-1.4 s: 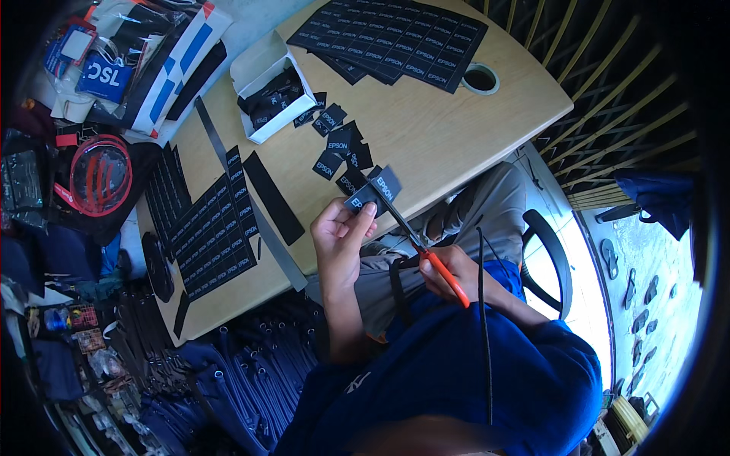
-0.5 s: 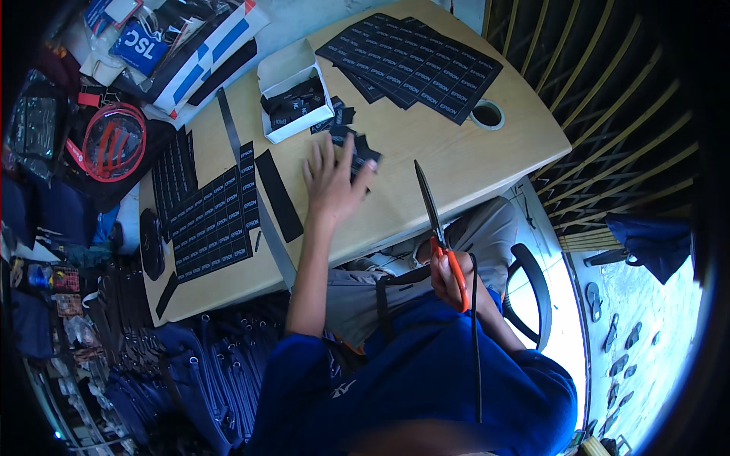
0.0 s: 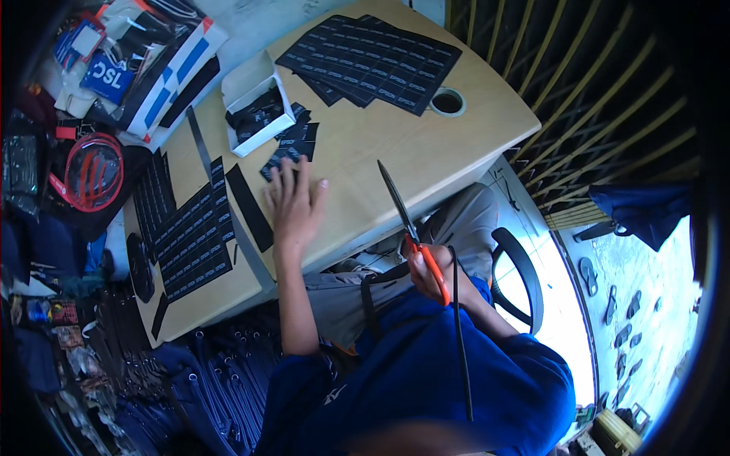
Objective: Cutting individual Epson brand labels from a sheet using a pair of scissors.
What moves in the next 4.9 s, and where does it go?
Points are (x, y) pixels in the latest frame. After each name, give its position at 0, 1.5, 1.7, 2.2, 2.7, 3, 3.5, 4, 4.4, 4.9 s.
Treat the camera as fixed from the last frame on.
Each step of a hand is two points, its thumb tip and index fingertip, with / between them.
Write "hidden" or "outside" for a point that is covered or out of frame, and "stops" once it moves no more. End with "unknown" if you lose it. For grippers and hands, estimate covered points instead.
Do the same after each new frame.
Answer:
orange-handled scissors: (413, 237) (383, 253) (379, 261) (372, 247) (384, 243) (390, 242) (402, 247) (406, 250) (411, 254) (418, 256)
strip of black Epson labels: (249, 207) (285, 239) (296, 246) (338, 271) (364, 276) (368, 254) (337, 247) (349, 248) (345, 248) (360, 249)
left hand: (322, 185)/(299, 158) (281, 266)/(282, 246) (266, 275)/(297, 250) (341, 302)/(345, 297) (366, 322)/(365, 306) (365, 281)/(363, 271) (336, 255)/(342, 256) (343, 251)/(346, 253) (339, 248)/(343, 250) (346, 252)/(348, 257)
right hand: (412, 254)/(421, 274) (389, 283)/(398, 280) (383, 293)/(391, 284) (377, 276)/(376, 280) (369, 277)/(376, 271) (372, 272)/(377, 266) (395, 285)/(393, 261) (403, 285)/(402, 261) (408, 287)/(408, 264) (422, 287)/(418, 269)

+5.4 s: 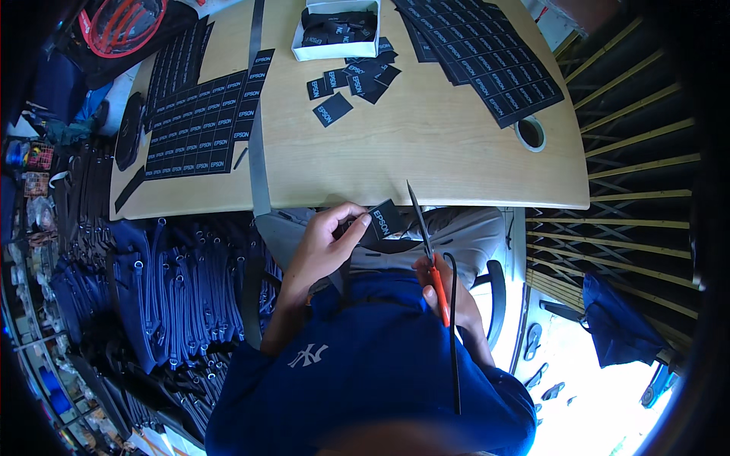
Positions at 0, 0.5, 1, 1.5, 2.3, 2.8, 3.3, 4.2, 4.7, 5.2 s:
orange-handled scissors: (430, 255) (424, 283) (416, 270) (413, 265) (408, 260) (412, 247) (428, 211) (454, 195) (436, 222) (407, 240)
strip of black Epson labels: (374, 222) (373, 210) (386, 214) (385, 213) (382, 209) (369, 190) (354, 167) (382, 216) (369, 177) (375, 174)
left hand: (367, 221)/(368, 220) (364, 209)/(359, 209) (378, 214)/(373, 214) (379, 213)/(373, 214) (378, 208)/(372, 211) (377, 188)/(374, 187) (373, 164)/(371, 158) (386, 216)/(384, 209) (355, 170)/(353, 179) (365, 168)/(360, 175)
right hand: (422, 291)/(419, 268) (429, 320)/(419, 301) (425, 307)/(401, 290) (425, 302)/(400, 289) (409, 281)/(402, 294) (407, 268)/(413, 285) (422, 223)/(407, 245) (402, 220)/(413, 217) (432, 277)/(419, 242) (412, 285)/(397, 263)

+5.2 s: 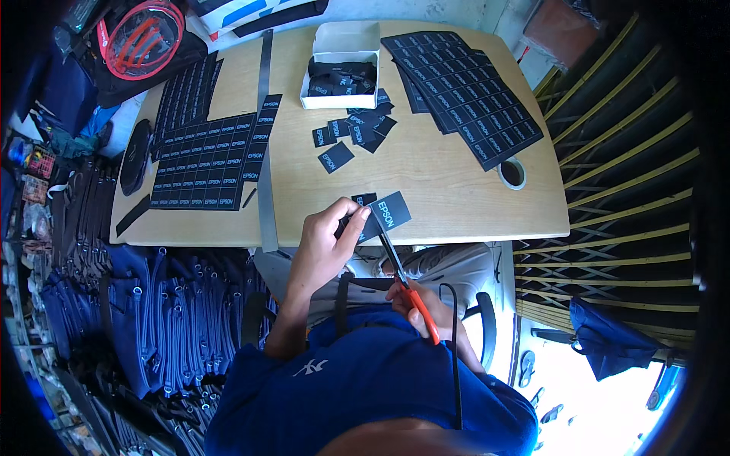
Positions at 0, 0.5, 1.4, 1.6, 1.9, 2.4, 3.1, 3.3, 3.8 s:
orange-handled scissors: (401, 276) (400, 271) (401, 272) (400, 272) (401, 275) (402, 274) (420, 246) (434, 238) (431, 240)
strip of black Epson labels: (374, 218) (375, 223) (377, 225) (376, 225) (376, 226) (366, 228) (350, 230) (380, 261) (375, 241)
single black Epson label: hidden hidden hidden hidden hidden (389, 215) (365, 205) stops
left hand: (365, 212)/(360, 219) (372, 218)/(368, 223) (372, 219)/(368, 225) (373, 220)/(367, 225) (372, 220)/(366, 225) (372, 218)/(367, 223) (368, 223)/(368, 225) (392, 257)/(389, 254) (370, 237)/(367, 236)
right hand: (408, 316)/(393, 298) (413, 309)/(392, 297) (417, 312)/(389, 298) (415, 311)/(388, 298) (406, 300)/(392, 306) (403, 294)/(399, 311) (419, 269)/(398, 276) (403, 268)/(405, 263) (409, 273)/(406, 255)

